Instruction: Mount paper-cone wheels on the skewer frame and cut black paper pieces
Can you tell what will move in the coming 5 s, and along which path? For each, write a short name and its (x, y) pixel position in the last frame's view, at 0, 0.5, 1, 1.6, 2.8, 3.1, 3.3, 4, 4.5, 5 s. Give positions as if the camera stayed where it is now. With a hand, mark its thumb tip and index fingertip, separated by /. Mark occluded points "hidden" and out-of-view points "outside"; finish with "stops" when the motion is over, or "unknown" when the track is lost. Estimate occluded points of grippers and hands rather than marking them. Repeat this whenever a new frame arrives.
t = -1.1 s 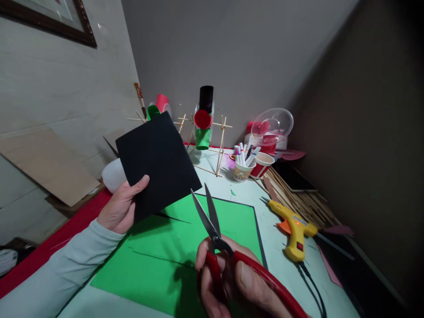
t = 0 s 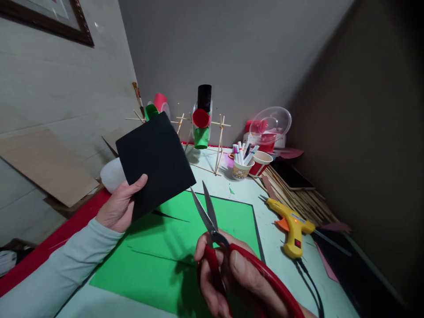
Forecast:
red-handled scissors: (220, 247) (221, 247) (235, 237) (220, 248) (222, 245) (226, 244) (229, 240) (234, 243) (235, 238) (236, 236)
black paper sheet: (155, 165) (155, 165) (173, 179) (161, 169) (162, 170) (165, 171) (166, 173) (167, 174) (171, 180) (175, 186)
left hand: (150, 178)/(154, 166) (151, 177)/(154, 165) (168, 190)/(168, 178) (156, 182)/(160, 172) (158, 184)/(159, 171) (159, 185)/(163, 172) (162, 186)/(165, 175) (171, 190)/(170, 177) (175, 197)/(173, 182) (177, 198)/(175, 183)
right hand: (232, 245)/(198, 260) (233, 245)/(199, 260) (238, 220)/(211, 256) (225, 235)/(197, 256) (228, 231)/(199, 251) (229, 227)/(201, 245) (232, 223)/(203, 241) (232, 222)/(209, 240) (236, 217)/(219, 274) (238, 214)/(221, 262)

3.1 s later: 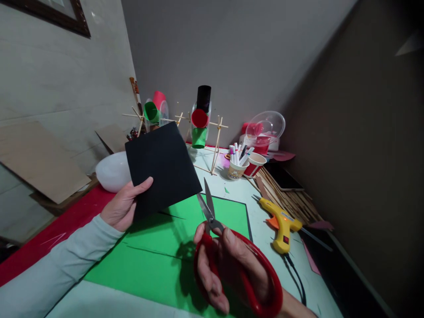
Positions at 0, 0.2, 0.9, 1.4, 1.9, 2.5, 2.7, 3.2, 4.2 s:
red-handled scissors: (221, 238) (223, 235) (228, 237) (228, 233) (230, 231) (232, 230) (233, 229) (236, 227) (232, 231)
black paper sheet: (162, 169) (164, 171) (165, 172) (169, 178) (172, 183) (173, 188) (173, 188) (172, 190) (169, 198)
left hand: (156, 182)/(160, 170) (159, 184)/(162, 173) (168, 187)/(167, 175) (172, 195)/(170, 180) (174, 196)/(172, 181) (175, 197)/(174, 182) (175, 197)/(175, 184) (176, 199)/(175, 187) (159, 200)/(158, 175)
right hand: (224, 223)/(197, 240) (227, 219)/(199, 236) (227, 218)/(204, 236) (231, 214)/(214, 266) (232, 211)/(215, 255) (236, 211)/(220, 243) (237, 209)/(219, 232) (242, 207)/(222, 243) (243, 207)/(230, 264)

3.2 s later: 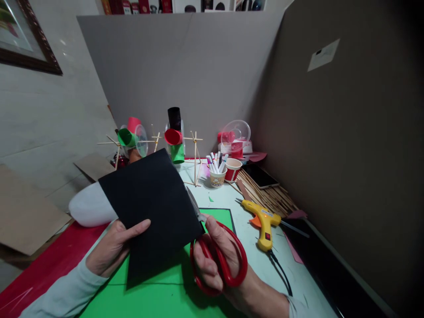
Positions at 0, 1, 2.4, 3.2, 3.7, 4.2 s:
red-handled scissors: (210, 236) (209, 240) hidden hidden hidden (221, 227)
black paper sheet: (152, 211) (149, 221) (167, 232) (166, 233) (158, 228) (182, 254)
left hand: (155, 220)/(155, 208) (137, 225)/(137, 199) (158, 227)/(162, 211) (148, 217)/(139, 205) (160, 223)/(155, 215) (174, 228)/(166, 240)
right hand: (210, 215)/(201, 255) (215, 215)/(209, 276) (193, 231)/(202, 241) (193, 227)/(197, 233) (195, 231)/(185, 213) (179, 242)/(187, 208)

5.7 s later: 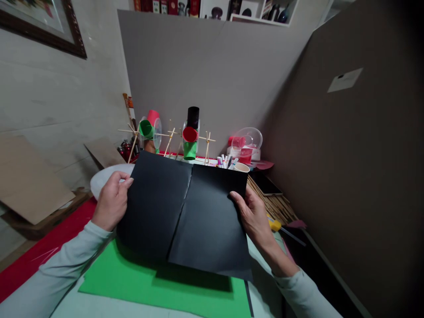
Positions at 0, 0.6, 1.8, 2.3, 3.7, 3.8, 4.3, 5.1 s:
red-handled scissors: (231, 221) (231, 221) (231, 221) (211, 239) (215, 230) (215, 229) (220, 233) (216, 235)
black paper sheet: (184, 212) (183, 212) (169, 201) (163, 190) (142, 195) (143, 197) (146, 198) (145, 192)
left hand: (133, 179)/(131, 183) (131, 179)/(129, 183) (141, 188)/(137, 183) (135, 183)/(129, 179) (138, 185)/(138, 176) (139, 186)/(139, 177) (144, 188)/(141, 180) (143, 186)/(140, 178)
right hand: (231, 191)/(228, 184) (232, 192)/(230, 186) (223, 202)/(221, 194) (220, 225)/(206, 207) (221, 236)/(197, 244) (223, 230)/(198, 240) (229, 228)/(205, 245) (217, 235)/(200, 251)

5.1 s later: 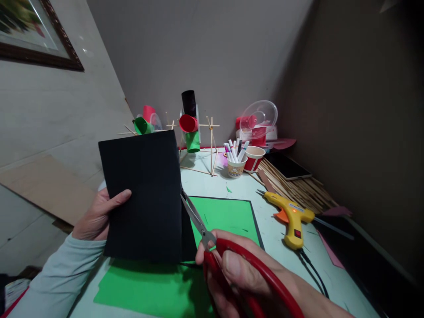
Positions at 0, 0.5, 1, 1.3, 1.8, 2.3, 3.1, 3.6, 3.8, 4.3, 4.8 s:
red-handled scissors: (219, 252) (222, 247) (224, 243) (227, 239) (230, 241) (232, 239) (232, 240) (235, 228) (231, 224) (226, 231) (226, 231)
black paper sheet: (143, 196) (149, 201) (157, 207) (162, 211) (164, 214) (169, 219) (170, 225) (158, 195) (159, 195) (167, 192) (187, 225)
left hand: (137, 190)/(137, 181) (144, 193)/(144, 184) (151, 198)/(151, 189) (155, 201)/(154, 191) (158, 206)/(158, 188) (161, 207)/(162, 193) (164, 213)/(166, 201) (157, 199)/(156, 187) (154, 192)/(153, 180) (163, 197)/(164, 185) (141, 190)/(145, 184)
right hand: (221, 250)/(204, 266) (220, 244)/(203, 263) (225, 244)/(203, 252) (216, 231)/(208, 256) (220, 238)/(209, 254) (213, 226)/(215, 253) (214, 221)/(208, 245) (218, 220)/(214, 228) (229, 222)/(230, 217) (211, 235)/(215, 227) (222, 211)/(228, 219)

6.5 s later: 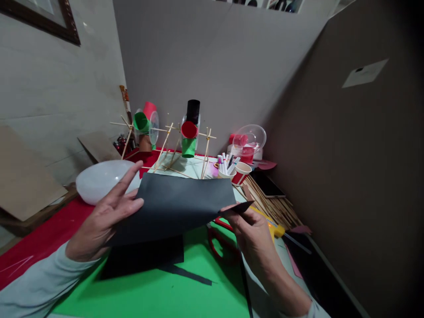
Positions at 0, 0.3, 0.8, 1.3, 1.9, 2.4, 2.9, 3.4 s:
black paper sheet: (180, 207) (186, 200) (180, 204) (175, 202) (173, 208) (176, 208) (170, 211) (164, 210)
left hand: (147, 195)/(144, 171) (136, 216)/(157, 194) (143, 208)/(142, 206) (143, 204)/(140, 184) (134, 208)/(127, 177) (138, 200)/(129, 181) (135, 190)/(130, 164) (167, 220)/(173, 226)
right hand: (224, 211)/(221, 211) (233, 204)/(233, 202) (218, 217)/(215, 220) (222, 214)/(230, 234) (227, 220)/(233, 234) (221, 221)/(232, 204) (204, 232)/(202, 228) (202, 232)/(205, 233)

